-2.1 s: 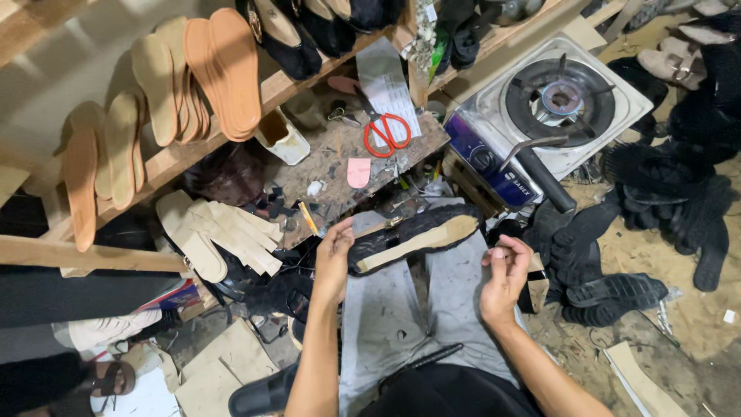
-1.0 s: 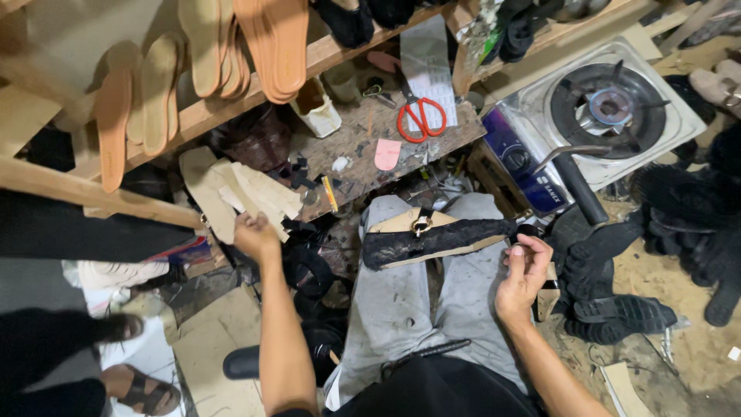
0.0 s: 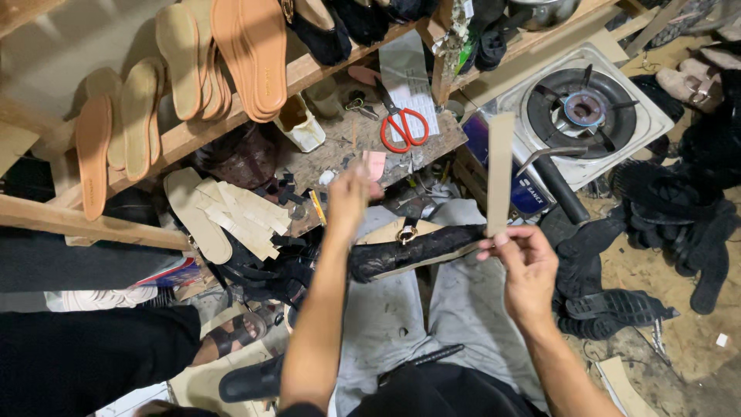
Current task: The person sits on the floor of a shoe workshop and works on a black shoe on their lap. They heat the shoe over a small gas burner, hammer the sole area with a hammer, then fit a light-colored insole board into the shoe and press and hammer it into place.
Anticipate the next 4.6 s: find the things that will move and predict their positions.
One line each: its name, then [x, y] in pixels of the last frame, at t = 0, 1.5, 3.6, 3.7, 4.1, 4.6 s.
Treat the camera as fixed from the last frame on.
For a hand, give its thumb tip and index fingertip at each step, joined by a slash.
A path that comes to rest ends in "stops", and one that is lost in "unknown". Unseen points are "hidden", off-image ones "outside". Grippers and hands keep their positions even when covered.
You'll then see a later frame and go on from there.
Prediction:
black buckled shoe: [415, 248] [439, 220] hidden hidden hidden hidden
black buckled shoe: hidden hidden hidden outside [362, 126] [423, 239]
beige board strip: [499, 176] [612, 89] [436, 227] [437, 226] [476, 201] [611, 90]
left hand: [361, 171]/[366, 168] [377, 232]/[366, 216] unknown
right hand: [500, 237]/[500, 233] [624, 114]/[636, 115] [472, 263]/[475, 260] [472, 263]/[475, 259] [504, 244]/[506, 242] [618, 112]/[625, 113]

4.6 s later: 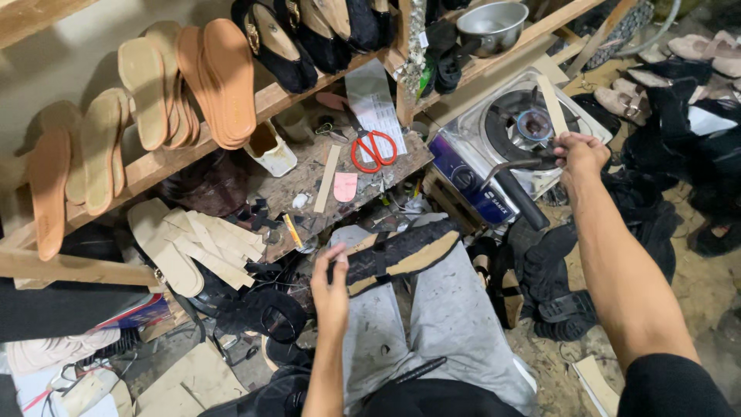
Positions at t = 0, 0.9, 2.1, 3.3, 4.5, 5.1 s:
black-handled hammer: [515, 192] [515, 192] [515, 192] [513, 186] [460, 262] [480, 261]
black buckled shoe: [396, 255] [390, 261] [400, 240] [400, 239] stops
beige board strip: [553, 109] [445, 260] [417, 208] [402, 238] [391, 241] [400, 234]
left hand: [342, 261]/[341, 247] [403, 290]/[406, 265] [339, 237]/[342, 225] [356, 236]/[344, 224] stops
right hand: [562, 128]/[568, 129] [483, 214]/[479, 213] [471, 212]/[467, 206] [516, 207]/[529, 190] [433, 274]/[437, 264] [463, 279]/[464, 276]

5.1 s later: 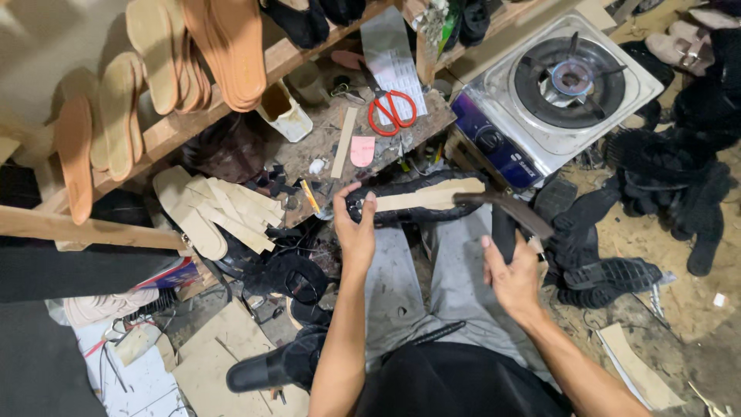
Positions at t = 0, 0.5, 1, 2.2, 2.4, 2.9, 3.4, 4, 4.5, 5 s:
black-handled hammer: [506, 226] [530, 213] [438, 230] [509, 243] [479, 224] [531, 213] [550, 153] stops
black buckled shoe: [417, 199] [422, 203] [424, 201] [427, 204] [422, 203] [422, 205] [433, 251] outside hidden hidden
left hand: [373, 198]/[359, 187] [370, 204]/[363, 194] [348, 203]/[362, 193] [347, 200]/[361, 189] [347, 200]/[361, 189] [345, 202]/[359, 193] [388, 267]/[392, 251] outside unknown
right hand: [486, 245]/[488, 241] [508, 226]/[510, 236] [428, 247]/[434, 238] [469, 241]/[470, 250] [475, 245]/[481, 246] [516, 229]/[515, 242] [551, 171]/[568, 156] [457, 234]/[454, 223] [445, 247]/[440, 236] [441, 243]/[435, 234]

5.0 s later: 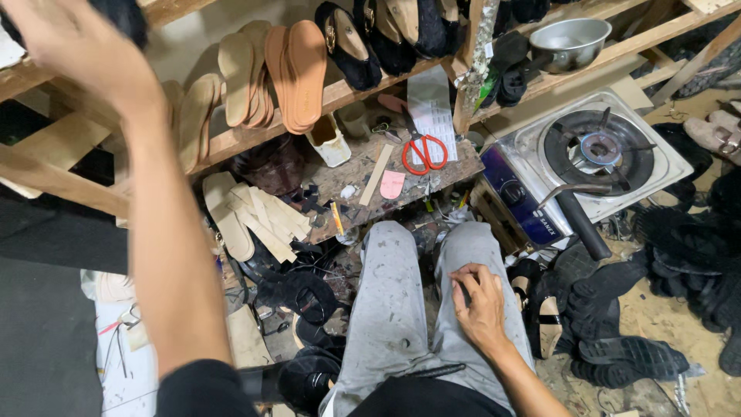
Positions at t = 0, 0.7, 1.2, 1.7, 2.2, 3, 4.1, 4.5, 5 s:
black buckled shoe: [110, 17] [439, 264] [437, 267] [437, 267] [437, 267] [434, 270] [436, 254] stops
beige board strip: hidden hidden hidden [253, 224] [373, 240] [598, 159] [624, 126] [627, 129] [627, 137]
left hand: outside [380, 248]/[388, 237] [285, 236]/[281, 229] [269, 232]/[249, 225] [368, 248]/[358, 233] [392, 292]/[383, 261] [394, 245]/[388, 236] stops
right hand: [456, 285]/[451, 275] [524, 287]/[532, 277] [520, 285]/[529, 275] [518, 283]/[523, 272] [464, 281]/[464, 263] [642, 189]/[631, 186] [653, 148]/[652, 153] [656, 147]/[657, 152] [655, 152]/[659, 155]

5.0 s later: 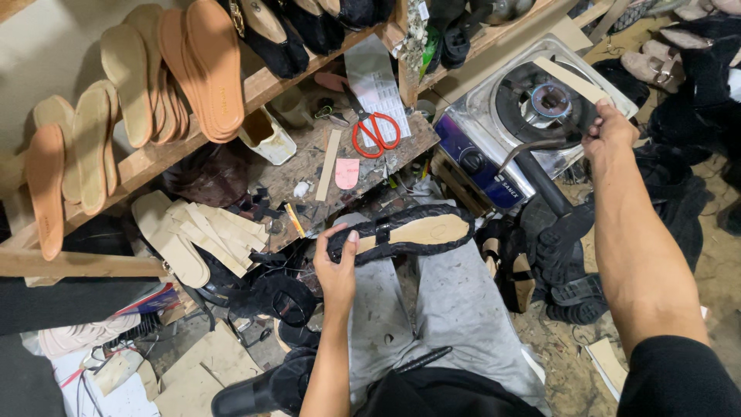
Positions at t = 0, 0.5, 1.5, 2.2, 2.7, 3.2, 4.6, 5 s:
black-handled hammer: [535, 174] [535, 174] [535, 174] [519, 205] [587, 358] [447, 263] [413, 266] [441, 287]
beige board strip: [571, 80] [523, 95] [404, 229] [407, 227] [406, 228] [406, 227] [402, 229] [400, 230]
left hand: [354, 235]/[346, 228] [349, 229]/[343, 217] [357, 238]/[344, 227] [358, 232]/[346, 222] [358, 235]/[346, 224] [359, 237]/[347, 224] [331, 235]/[346, 223] [329, 236]/[343, 221]
right hand: [599, 92]/[603, 95] [568, 123]/[570, 130] [499, 186]/[501, 182] [496, 225]/[510, 213] [545, 354]/[511, 307] [438, 275]/[442, 263] [404, 274]/[411, 262] [419, 298]/[417, 284]

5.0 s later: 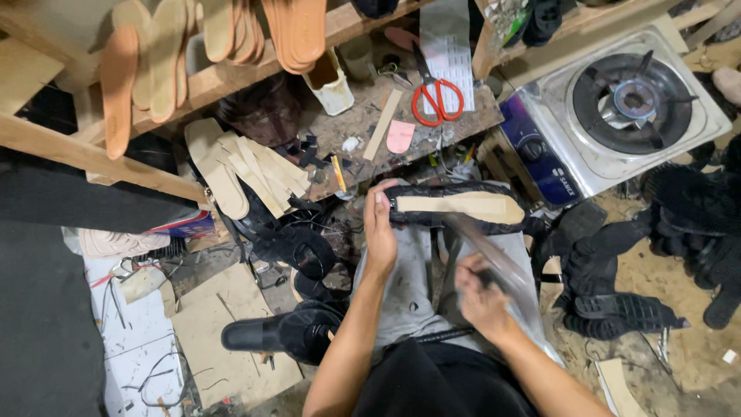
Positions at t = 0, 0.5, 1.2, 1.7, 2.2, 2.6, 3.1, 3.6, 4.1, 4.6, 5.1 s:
black-handled hammer: [496, 266] [451, 244] [649, 369] [598, 195] [594, 160] stops
black buckled shoe: [456, 207] [458, 210] [456, 212] [451, 242] [441, 270] outside hidden hidden hidden hidden hidden
black buckled shoe: hidden hidden hidden hidden hidden hidden hidden outside [439, 231] stops
left hand: [379, 196]/[394, 185] [378, 196]/[396, 185] [377, 200]/[392, 188] [382, 238]/[387, 222] [397, 286]/[408, 272] [81, 65]/[59, 23] unknown
right hand: [465, 274]/[464, 260] [436, 263]/[441, 248] [560, 314]/[554, 294] [583, 210]/[599, 207] [587, 176]/[611, 163] [480, 235]/[485, 220] [482, 235]/[485, 220] [479, 233]/[482, 219] [548, 242]/[557, 229] [542, 236]/[548, 223] [542, 234]/[544, 225]

